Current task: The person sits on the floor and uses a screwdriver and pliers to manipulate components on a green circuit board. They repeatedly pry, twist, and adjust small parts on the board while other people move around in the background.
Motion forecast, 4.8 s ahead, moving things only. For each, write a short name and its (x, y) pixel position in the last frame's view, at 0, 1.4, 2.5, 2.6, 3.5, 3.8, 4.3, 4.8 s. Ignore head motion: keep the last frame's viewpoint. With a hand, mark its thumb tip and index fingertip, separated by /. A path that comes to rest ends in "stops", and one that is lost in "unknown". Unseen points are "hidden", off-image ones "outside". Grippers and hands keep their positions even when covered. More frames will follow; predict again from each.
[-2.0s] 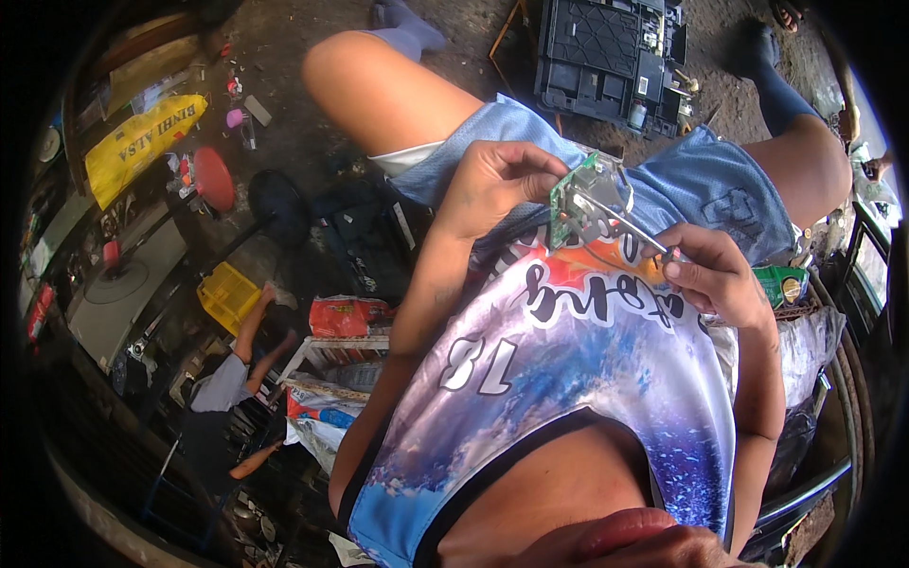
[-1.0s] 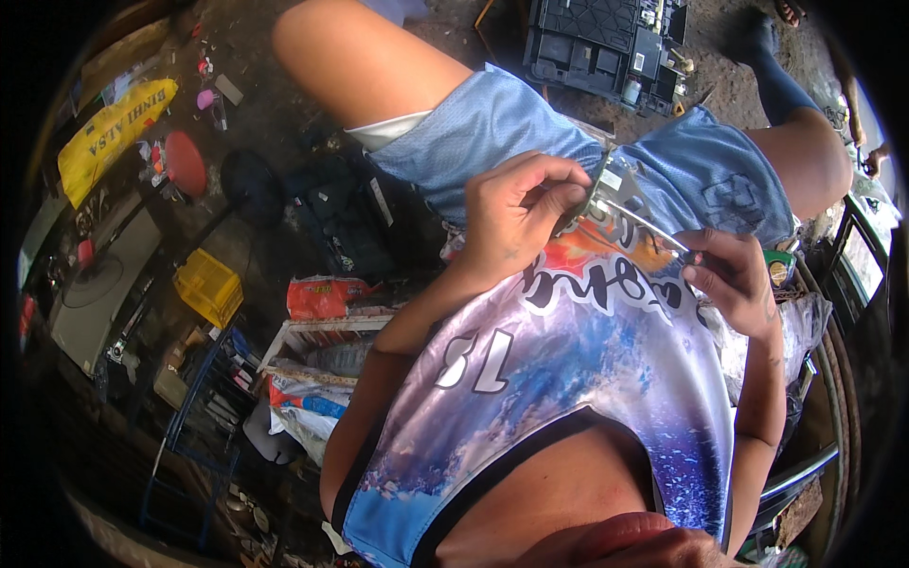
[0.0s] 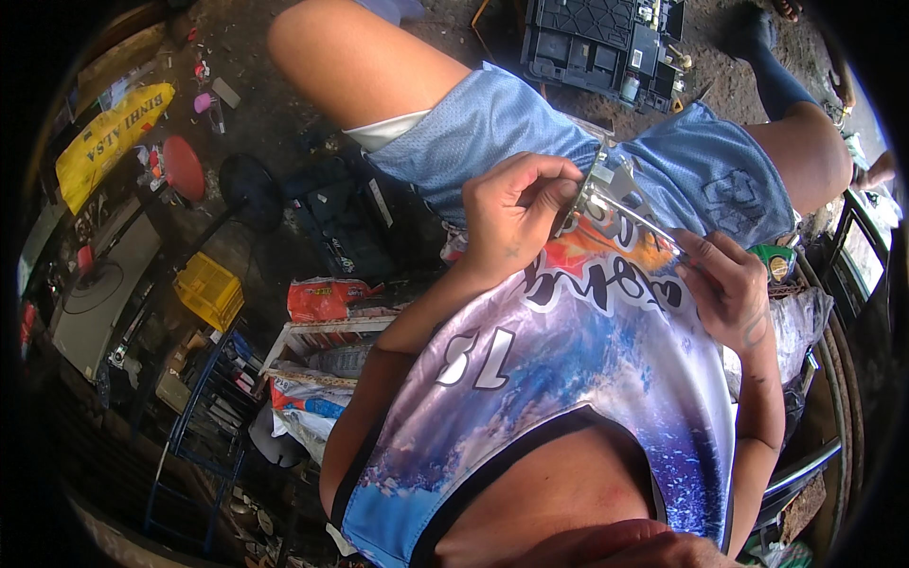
green circuit board: (584, 192) (596, 205) (577, 187) (569, 186) (583, 175) (584, 180) (576, 179) (603, 163)
screwdriver with red and green handle: (670, 241) (685, 257) (682, 247) (670, 239) (672, 253) (676, 254) (672, 255) (682, 240)
left hand: (573, 180)/(570, 175) (583, 203)/(590, 172) (559, 153)/(573, 152) (545, 159)/(562, 158) (565, 140)/(584, 155) (567, 143)/(584, 159) (557, 148)/(570, 160) (583, 153)/(600, 137)
right hand: (693, 272)/(679, 233) (693, 283)/(685, 250) (697, 295)/(672, 225) (690, 267)/(664, 219) (685, 279)/(666, 244) (689, 287)/(679, 248) (684, 297)/(682, 250) (692, 275)/(685, 237)

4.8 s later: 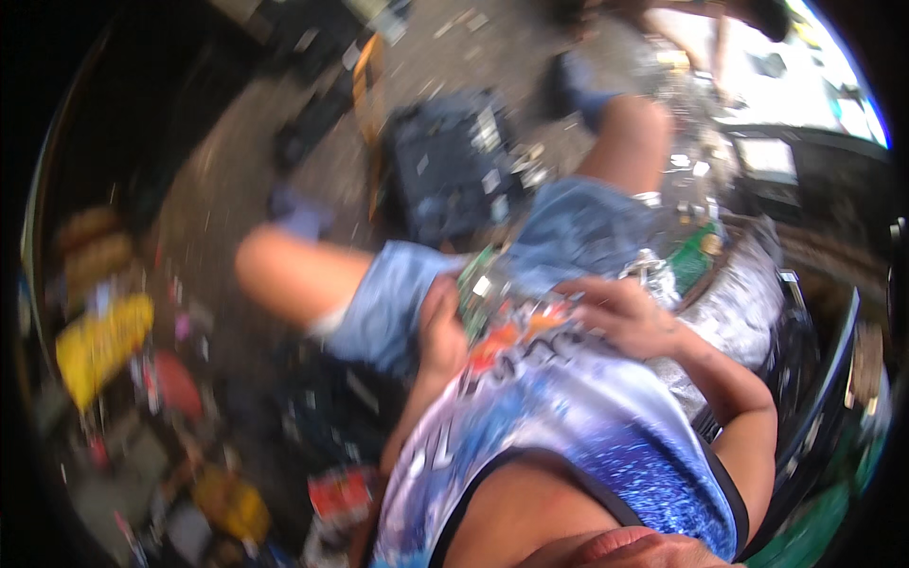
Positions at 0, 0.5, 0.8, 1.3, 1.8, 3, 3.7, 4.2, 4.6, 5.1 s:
green circuit board: (476, 284) (481, 277) (461, 271) (434, 228) (426, 231) (426, 226) (435, 240) (434, 216) (437, 228) (431, 215)
silver metal bracket: (494, 285) (508, 282) (490, 263) (459, 228) (463, 246) (470, 244) (454, 226) (457, 214) (479, 233) (466, 229)
screwdriver with red and green handle: (557, 298) (559, 283) (571, 229) (488, 195) (524, 198) (530, 190) (520, 177) (510, 166) (524, 173) (548, 174)
left hand: (456, 286)/(468, 267) (487, 278)/(488, 266) (460, 263)/(470, 258) (433, 231)/(447, 229) (417, 247)/(431, 203) (422, 252)/(431, 197) (372, 216)/(442, 186) (397, 203)/(441, 187) (452, 257)/(436, 195) (396, 229)/(439, 189)
right hand: (578, 315)/(561, 294) (591, 298)/(574, 274) (560, 269)/(560, 248) (466, 240)/(489, 229) (482, 257)/(509, 239) (490, 258)/(516, 236) (468, 249)/(502, 221) (469, 230)/(494, 207) (501, 252)/(513, 215) (492, 252)/(526, 224)

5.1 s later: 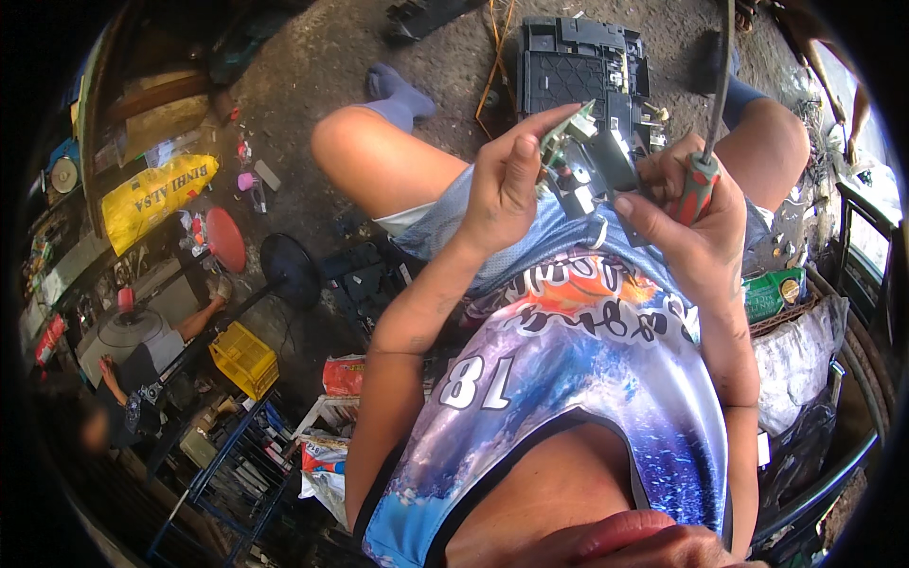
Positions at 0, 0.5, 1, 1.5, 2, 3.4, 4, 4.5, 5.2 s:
green circuit board: (564, 138) (562, 155) (557, 174) (566, 157) (569, 158) (576, 182) (593, 124) (588, 133) (567, 158)
silver metal bracket: (599, 168) (583, 151) (605, 205) (588, 162) (604, 166) (623, 202) (605, 142) (615, 147) (599, 184)
screwdriver with red and green handle: (707, 152) (664, 134) (645, 160) (679, 154) (670, 158) (651, 165) (666, 150) (683, 160) (671, 143)
left hand: (523, 139)/(577, 113) (511, 119)/(579, 119) (572, 215)/(584, 161) (505, 128)/(588, 120) (572, 165)/(574, 129) (597, 211)/(603, 174) (568, 111)/(599, 106) (572, 113)/(586, 113) (566, 185)/(574, 139)
right hand: (619, 205)/(665, 192) (596, 173)/(633, 165) (631, 219)/(644, 195) (601, 193)/(643, 190) (626, 203)/(641, 180) (639, 215)/(657, 198) (614, 172)/(645, 173) (641, 179)/(680, 178) (632, 198)/(648, 181)

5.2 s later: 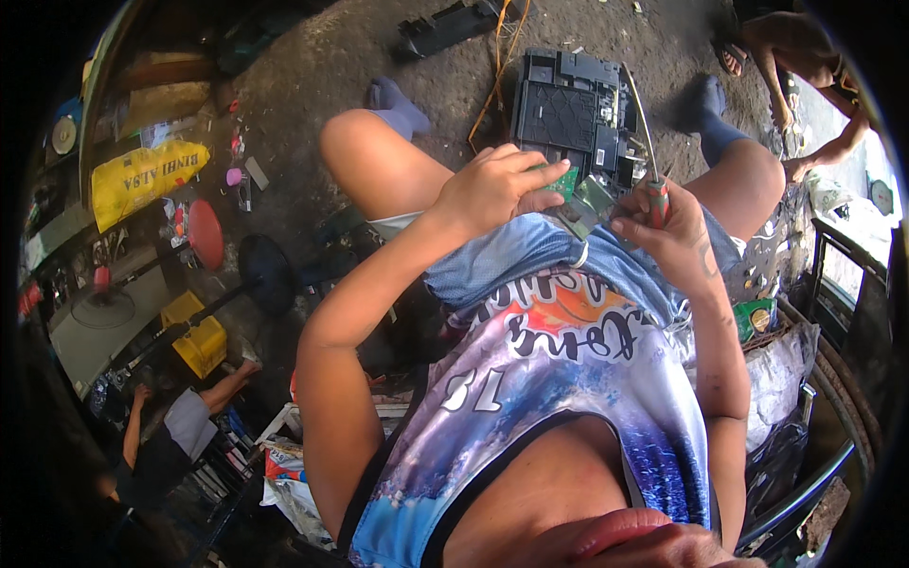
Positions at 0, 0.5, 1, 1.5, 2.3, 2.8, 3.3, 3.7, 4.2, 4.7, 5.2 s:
green circuit board: (558, 182) (548, 157) (513, 199) (522, 203) (543, 160) (555, 135) (549, 178) (581, 186) (571, 140) (544, 176) (519, 166)
silver metal bracket: (587, 207) (580, 164) (589, 203) (623, 166) (602, 175) (606, 179) (589, 241) (590, 239) (603, 196) (597, 205) hidden
screwdriver with red and green handle: (655, 173) (586, 184) (609, 219) (634, 262) (605, 234) (649, 176) (640, 208) (637, 189) (634, 174) (633, 169) (672, 138)
left hand: (555, 207)/(566, 164) (562, 135)/(550, 171) (577, 168)/(540, 210) (573, 139)/(563, 208) (572, 157)/(543, 149) (570, 160)/(558, 101) (532, 237)/(577, 142) (563, 245)/(606, 137) (586, 171)/(573, 106) (560, 168)/(561, 138) (532, 132)/(527, 127)
right hand: (616, 221)/(631, 207) (615, 194)/(617, 182) (637, 239)/(638, 237) (653, 203)/(674, 203) (634, 209)/(632, 195) (632, 212)/(658, 212) (629, 257)/(635, 248) (604, 256)/(582, 243) (614, 193)/(599, 183) (596, 198)/(615, 205) (655, 143)/(662, 156)

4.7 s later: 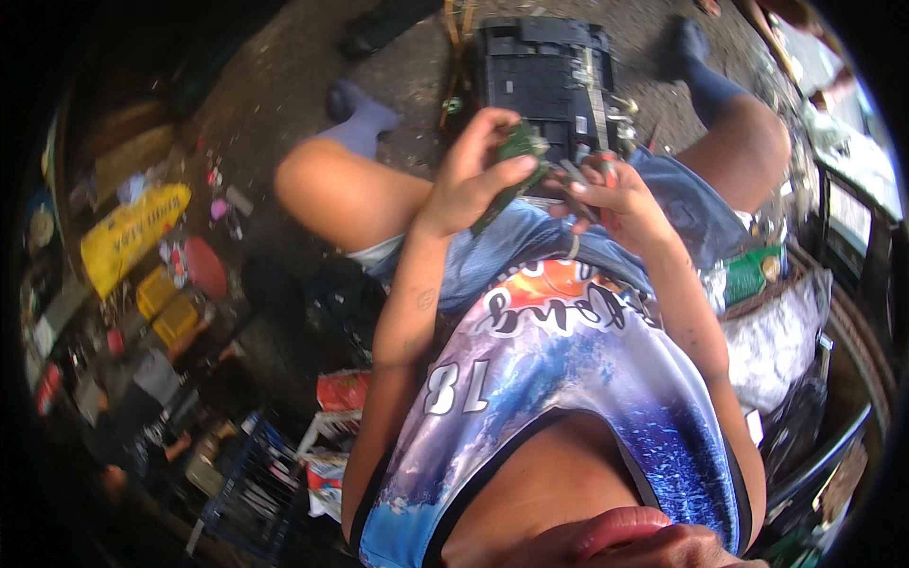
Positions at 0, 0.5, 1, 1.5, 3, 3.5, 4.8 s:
green circuit board: (511, 170) (488, 157) (532, 154) (528, 58) (459, 72) (478, 48) (499, 97)
screwdriver with red and green handle: (604, 153) (652, 94) (570, 49) stops
long red flathead screwdriver: hidden (643, 172) (637, 178) (673, 122) (570, 119) (568, 114) (619, 133)
left hand: (526, 161)/(524, 124) (496, 119)/(491, 112) (544, 142)/(530, 118) (524, 33)/(505, 9) (443, 17)/(401, 7) (478, 11)/outside (522, 41)/outside
right hand: (573, 182)/(596, 185) (636, 100)/(646, 111) (622, 184)/(643, 193) (649, 133)/(656, 133) (610, 232)/(626, 183) (604, 240)/(587, 188) (662, 235)/(676, 191)

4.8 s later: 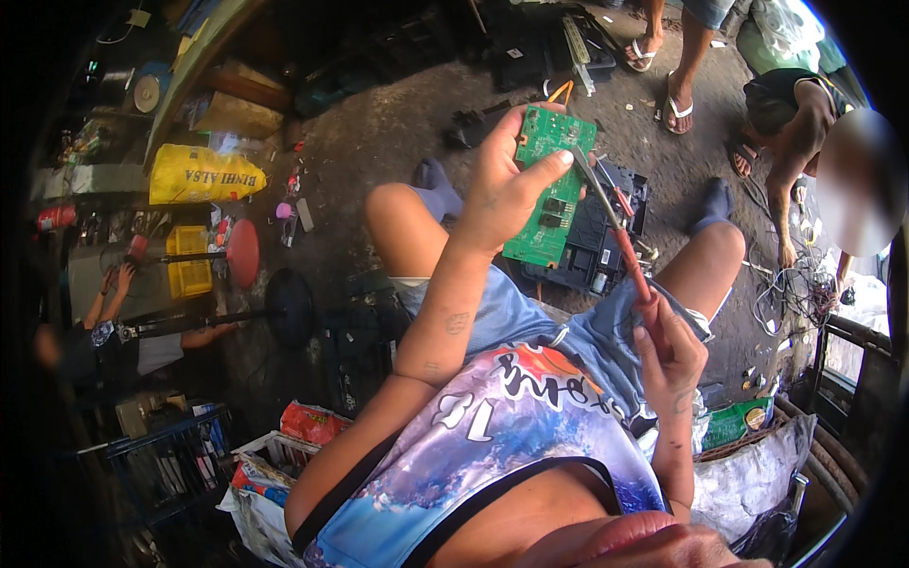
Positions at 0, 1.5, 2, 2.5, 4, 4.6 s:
green circuit board: (548, 187) (547, 215) (515, 198) (513, 196) (464, 180) (482, 174)
long red flathead screwdriver: (625, 246) (615, 269) (603, 243) (601, 248) (648, 154) (606, 212)
left hand: (570, 155)/(564, 115) (568, 184)/(565, 153) (535, 166)/(529, 132) (531, 166)/(526, 130) (469, 143)/(469, 115) (491, 139)/(478, 105)
right hand: (642, 329)/(658, 293) (618, 346)/(633, 312) (610, 333)/(619, 297) (609, 342)/(602, 307) (668, 214)/(666, 204) (643, 291)/(641, 270)

